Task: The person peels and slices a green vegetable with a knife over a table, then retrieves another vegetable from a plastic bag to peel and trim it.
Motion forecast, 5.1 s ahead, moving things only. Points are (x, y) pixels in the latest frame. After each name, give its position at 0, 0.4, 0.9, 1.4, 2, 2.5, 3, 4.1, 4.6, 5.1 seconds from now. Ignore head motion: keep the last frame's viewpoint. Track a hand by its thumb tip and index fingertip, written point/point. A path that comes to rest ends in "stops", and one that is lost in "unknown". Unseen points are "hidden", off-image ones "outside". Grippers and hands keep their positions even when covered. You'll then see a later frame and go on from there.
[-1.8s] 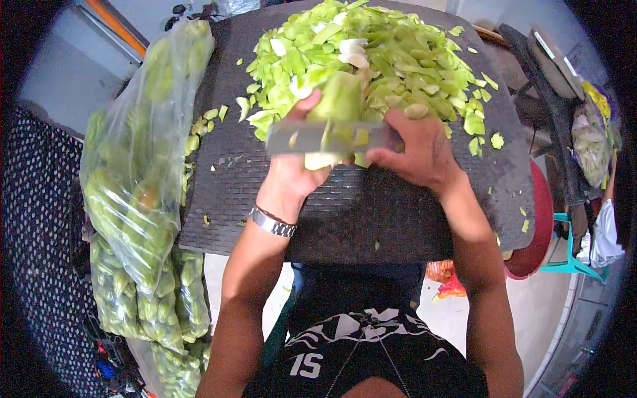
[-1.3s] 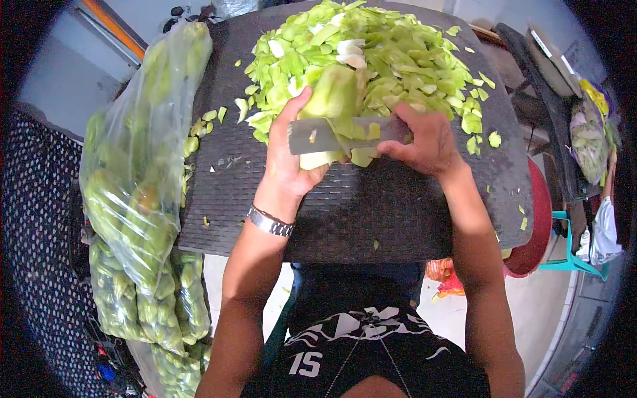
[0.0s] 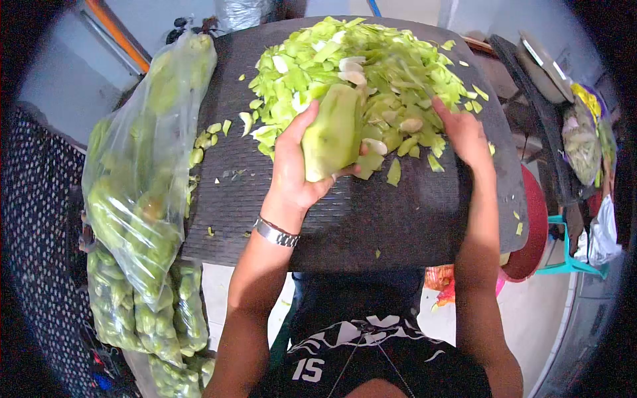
peeled green chayote: (332, 132) (322, 133) (338, 136) (337, 136) (338, 138) (340, 135) (338, 144) (331, 139) (334, 135) (341, 137)
kitchen knife with black handle: (426, 90) (385, 100) (328, 178) (328, 181) (325, 184) (336, 176) (364, 133) (403, 107) (389, 98) (333, 177)
left hand: (311, 107)/(348, 106) (305, 105)/(330, 103) (319, 113)/(347, 111) (314, 111)/(339, 110) (320, 112)/(347, 109) (316, 113)/(347, 109) (313, 113)/(348, 117) (312, 106)/(338, 109) (312, 105)/(338, 107) (324, 110)/(351, 107)
right hand: (434, 103)/(452, 125) (397, 120)/(385, 150) (343, 201)/(369, 160) (343, 200)/(367, 149) (341, 204)/(360, 120) (356, 191)/(374, 102) (378, 152)/(393, 100) (413, 107)/(414, 142) (400, 118)/(382, 128) (348, 197)/(375, 161)

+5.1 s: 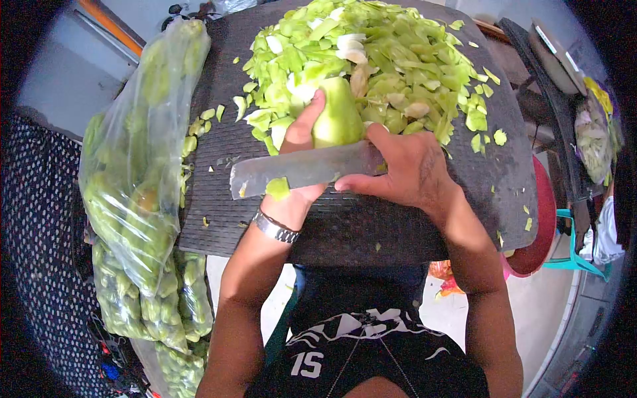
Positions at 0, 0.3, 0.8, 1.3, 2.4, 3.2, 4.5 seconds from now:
peeled green chayote: (337, 121) (342, 131) (344, 125) (324, 119) (343, 125) (351, 124) (341, 120)
kitchen knife with black handle: (328, 165) (393, 81) (344, 147) (426, 82) (397, 90) (338, 153) (328, 158)
left hand: (317, 91)/(348, 88) (323, 93)/(353, 95) (319, 91)/(354, 92) (307, 91)/(335, 94) (310, 94)/(350, 94) (329, 99)/(361, 97) (322, 99)/(357, 96)
right hand: (345, 188)/(375, 148) (405, 103)/(431, 108) (363, 160)/(393, 131) (439, 74)/(407, 117) (417, 82)/(385, 134) (357, 178)/(388, 141) (345, 180)/(376, 143)

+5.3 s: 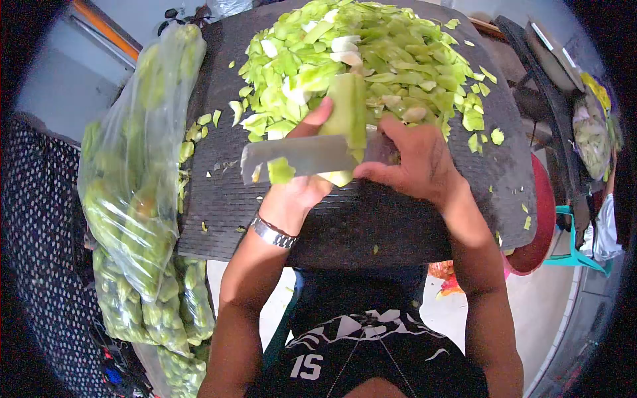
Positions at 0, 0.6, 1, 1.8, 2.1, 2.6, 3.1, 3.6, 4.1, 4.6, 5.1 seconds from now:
peeled green chayote: (343, 125) (324, 130) (352, 129) (358, 139) (344, 135) (322, 121) (327, 117) (341, 119) (345, 120) (342, 138) (321, 121)
kitchen knife with black handle: (336, 153) (433, 78) (342, 143) (353, 132) (388, 91) (392, 90) (315, 160) (325, 152) (326, 163) (370, 106) (414, 82)
left hand: (320, 101)/(355, 96) (296, 95)/(338, 97) (373, 168)/(360, 120) (376, 180)/(369, 132) (364, 165)/(368, 122) (307, 92)/(336, 98) (302, 99)/(331, 90) (306, 100)/(352, 101) (309, 102)/(353, 100) (305, 112)/(363, 121) (289, 94)/(326, 92)
right hand: (357, 172)/(386, 138) (442, 81)/(439, 122) (369, 147)/(392, 136) (372, 152)/(399, 127) (405, 111)/(429, 108) (407, 91)/(391, 145) (334, 184)/(363, 146) (350, 170)/(380, 138) (350, 188)/(381, 145) (387, 128)/(410, 110) (430, 83)/(419, 130)

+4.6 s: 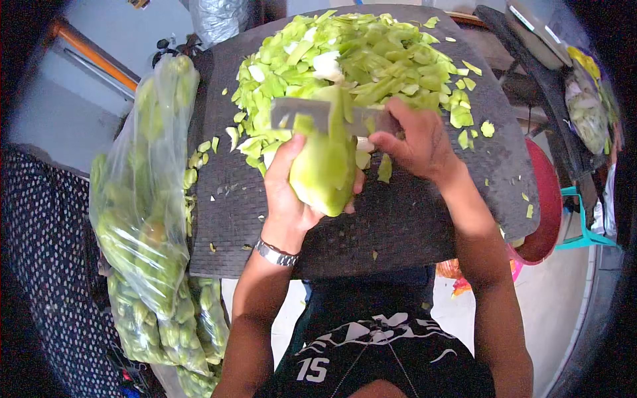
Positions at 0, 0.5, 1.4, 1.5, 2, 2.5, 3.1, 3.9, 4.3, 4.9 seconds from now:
peeled green chayote: (324, 154) (307, 140) (303, 148) (303, 148) (305, 151) (308, 149) (312, 144) (313, 155) (308, 141) (318, 152)
kitchen knife with black handle: (350, 119) (391, 89) (313, 139) (308, 183) (308, 195) (319, 119) (320, 166) (346, 115) (348, 94) (349, 131)
left hand: (287, 134)/(344, 135) (274, 118)/(310, 111) (279, 123)/(305, 117) (276, 124)/(304, 122) (281, 121)/(308, 117) (276, 122)/(303, 113) (285, 124)/(314, 113) (284, 121)/(323, 113) (279, 118)/(311, 109) (287, 121)/(328, 117)
right hand: (368, 139)/(391, 118) (406, 88)/(403, 135) (341, 168)/(365, 146) (327, 205)/(354, 162) (324, 214)/(352, 169) (343, 149)/(365, 148) (339, 181)/(365, 144) (365, 141)/(391, 122) (372, 123)/(382, 119) (366, 145)/(394, 121)

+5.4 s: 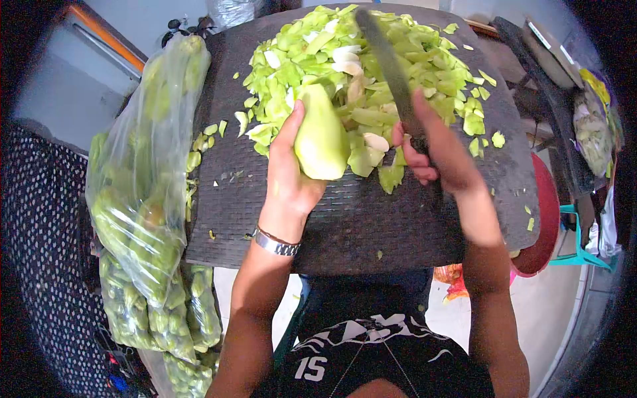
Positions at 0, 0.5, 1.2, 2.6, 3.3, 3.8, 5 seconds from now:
peeled green chayote: (320, 133) (324, 135) (327, 129) (335, 136) (339, 139) (327, 136) (323, 131)
kitchen knife with black handle: (396, 85) (319, 183) (323, 164) (372, 83) (382, 105) (353, 112) (367, 103)
left hand: (296, 106)/(322, 101) (306, 112)/(334, 113) (300, 111)/(329, 103) (312, 111)/(343, 111) (314, 113)/(347, 116) (306, 111)/(331, 108) (301, 102)/(326, 103)
right hand: (415, 104)/(401, 137) (337, 202)/(358, 153) (347, 186)/(371, 155) (393, 113)/(412, 117) (401, 119)/(427, 113) (378, 141)/(396, 139) (385, 119)/(373, 156)

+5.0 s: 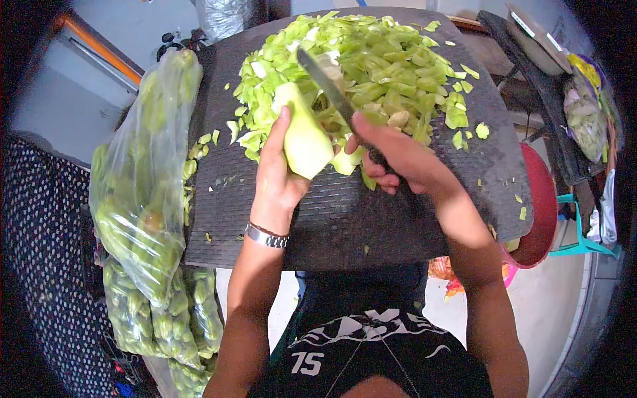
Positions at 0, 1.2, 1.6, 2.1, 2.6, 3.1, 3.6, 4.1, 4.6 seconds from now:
peeled green chayote: (303, 133) (309, 180) (310, 182) (315, 191) (310, 202) (310, 201) (316, 222) (321, 200) (326, 191)
kitchen knife with black handle: (341, 104) (331, 181) (332, 184) (332, 191) (327, 202) (327, 212) (336, 216) (336, 204) (346, 193)
left hand: (281, 108)/(305, 108) (274, 143)/(313, 138) (274, 145)/(314, 142) (264, 152)/(313, 148) (249, 167)/(308, 159) (245, 175)/(295, 162) (340, 180)/(333, 145) (343, 167)/(343, 144) (337, 157)/(322, 128)
right hand: (357, 118)/(351, 153) (359, 232)/(345, 238) (364, 236)/(342, 236) (353, 241)/(344, 227) (348, 247)/(356, 231) (346, 240)/(362, 226) (364, 240)/(373, 230) (370, 224)/(371, 206) (367, 216)/(379, 204)

